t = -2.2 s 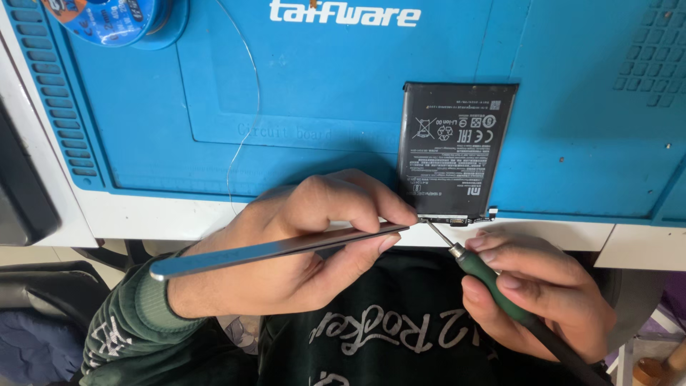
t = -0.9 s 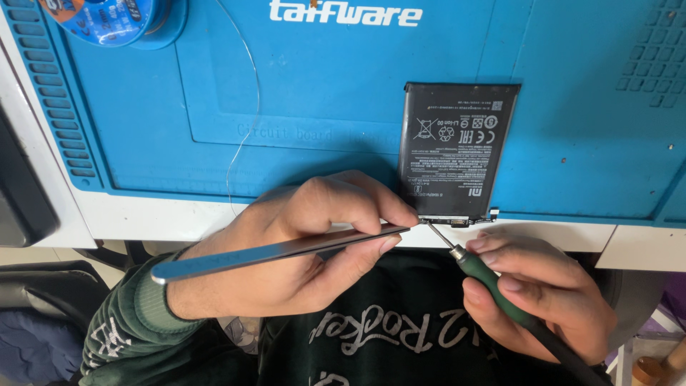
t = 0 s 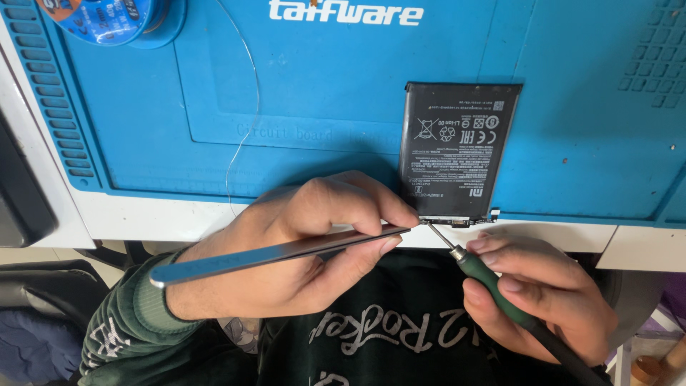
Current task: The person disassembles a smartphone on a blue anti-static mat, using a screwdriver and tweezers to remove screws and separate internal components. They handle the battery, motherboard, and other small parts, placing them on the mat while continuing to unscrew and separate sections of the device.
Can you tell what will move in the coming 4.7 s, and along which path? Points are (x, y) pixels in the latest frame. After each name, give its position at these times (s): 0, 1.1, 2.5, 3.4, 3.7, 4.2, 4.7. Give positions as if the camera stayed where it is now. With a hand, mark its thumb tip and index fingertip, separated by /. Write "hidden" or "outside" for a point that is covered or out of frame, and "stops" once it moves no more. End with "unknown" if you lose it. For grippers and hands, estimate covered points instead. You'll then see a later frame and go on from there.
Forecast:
black phone battery: (458, 151) (458, 151) (458, 151) (458, 151) (458, 151) (489, 116) (597, 276)
metal tweezers: (282, 252) (283, 254) (215, 131) stops
left hand: (377, 254)/(364, 223) (385, 253)/(362, 226) (202, 130)/(181, 74) (332, 193)/(435, 184) (377, 117)/(604, 104) (475, 104)/(558, 109) (547, 306)/(535, 276)

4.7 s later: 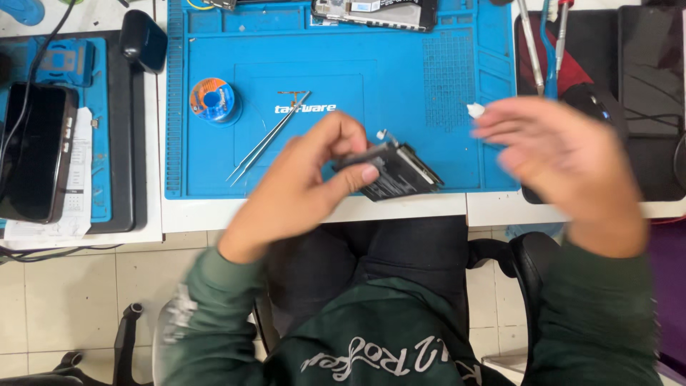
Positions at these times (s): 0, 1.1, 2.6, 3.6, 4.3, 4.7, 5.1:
black phone battery: (392, 172) (389, 179) (380, 190) (383, 187) (393, 194) (393, 166) (383, 158)
left hand: (374, 176)/(359, 156) (389, 192)/(377, 163) (392, 224)/(376, 211) (395, 228)/(384, 215) (400, 227)/(390, 209) (403, 184)/(382, 160) (391, 186)/(375, 171)
right hand: (512, 155)/(502, 115) (420, 186)/(408, 182) (405, 213)/(394, 186) (410, 212)/(406, 194) (424, 209)/(418, 194) (429, 173)/(417, 161) (406, 167)/(393, 168)

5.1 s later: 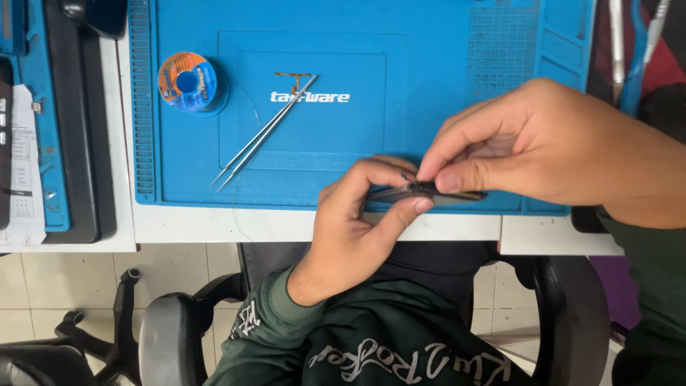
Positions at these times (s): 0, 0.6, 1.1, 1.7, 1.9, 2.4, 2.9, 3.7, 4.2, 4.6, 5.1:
black phone battery: (424, 193) (426, 207) (428, 209) (423, 206) (421, 205) (423, 199) (422, 202) (422, 202) (419, 206) stops
left hand: (424, 202)/(405, 183) (416, 211)/(401, 199) (416, 216)/(400, 202) (417, 215)/(401, 202) (420, 213)/(402, 201) (413, 210)/(400, 185) (406, 211)/(387, 172) (416, 214)/(380, 175) (420, 216)/(396, 202) (422, 219)/(402, 206) (421, 218)/(405, 204)
right hand: (447, 183)/(428, 177) (434, 200)/(419, 208) (446, 207)/(426, 202) (454, 210)/(431, 209) (453, 208)/(432, 207) (453, 203)/(431, 199) (449, 204)/(426, 198) (444, 206)/(419, 193) (445, 209)/(423, 203) (445, 213)/(422, 209) (444, 213)/(423, 201)

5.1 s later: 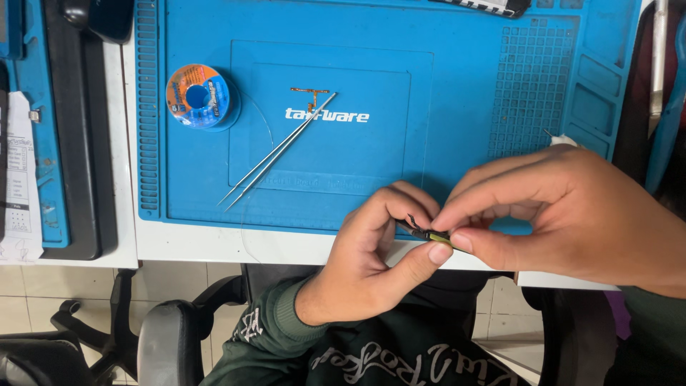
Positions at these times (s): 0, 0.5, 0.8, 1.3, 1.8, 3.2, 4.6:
black phone battery: (437, 237) (438, 239) (438, 237) (444, 235) (434, 235) (452, 245) (439, 242)
left hand: (440, 251)/(424, 234) (441, 252)/(422, 235) (440, 251)/(423, 237) (424, 243)/(419, 217) (407, 229)/(414, 221) (395, 260)/(404, 237) (399, 260)/(398, 244)
right hand: (465, 246)/(443, 230) (467, 246)/(445, 230) (469, 249)/(448, 233) (465, 251)/(450, 222) (461, 252)/(450, 226) (451, 265)/(444, 233) (456, 262)/(447, 223)

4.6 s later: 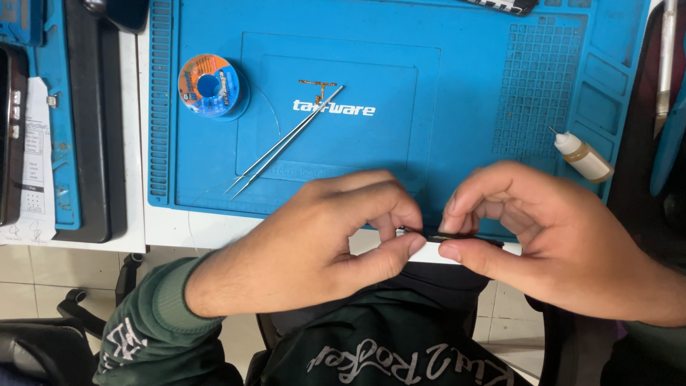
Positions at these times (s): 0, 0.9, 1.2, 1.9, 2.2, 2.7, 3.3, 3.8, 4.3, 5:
left hand: (406, 252)/(405, 237) (410, 230)/(412, 226) (403, 238)/(406, 235) (418, 246)/(412, 231) (417, 248)/(414, 231) (421, 228)/(415, 223) (441, 246)/(440, 225) (440, 244)/(437, 228) stops
right hand: (460, 258)/(452, 220) (471, 239)/(462, 207) (471, 240)/(462, 208) (444, 246)/(436, 217) (442, 242)/(435, 213) (497, 245)/(465, 201) (493, 251)/(463, 213) (483, 253)/(455, 214) (489, 247)/(462, 209) (488, 251)/(463, 207)

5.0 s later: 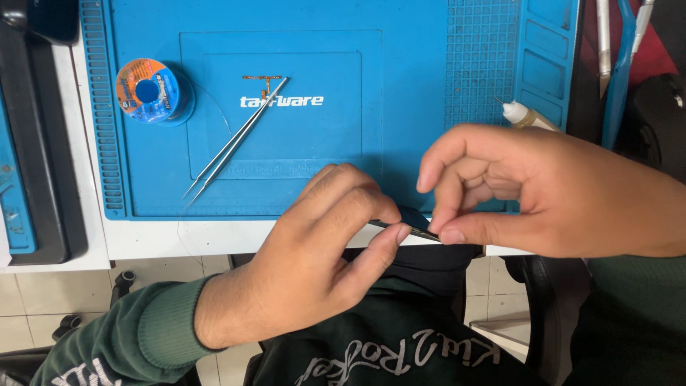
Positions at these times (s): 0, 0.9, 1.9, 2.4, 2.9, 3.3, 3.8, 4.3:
black phone battery: (412, 226) (415, 223) (403, 224) (404, 221) (406, 219) (404, 211) (410, 210) (412, 232)
left hand: (401, 238)/(392, 221) (406, 241)/(417, 229) (404, 255)/(414, 235) (384, 239)/(377, 215) (389, 236)/(385, 215) (390, 227)/(385, 204) (396, 207)/(393, 192) (398, 219)/(395, 209)
right hand: (454, 236)/(426, 194) (461, 240)/(436, 199) (445, 254)/(431, 209) (456, 244)/(441, 197) (436, 235)/(420, 212) (429, 225)/(418, 200) (435, 203)/(430, 186) (424, 224)/(426, 209)

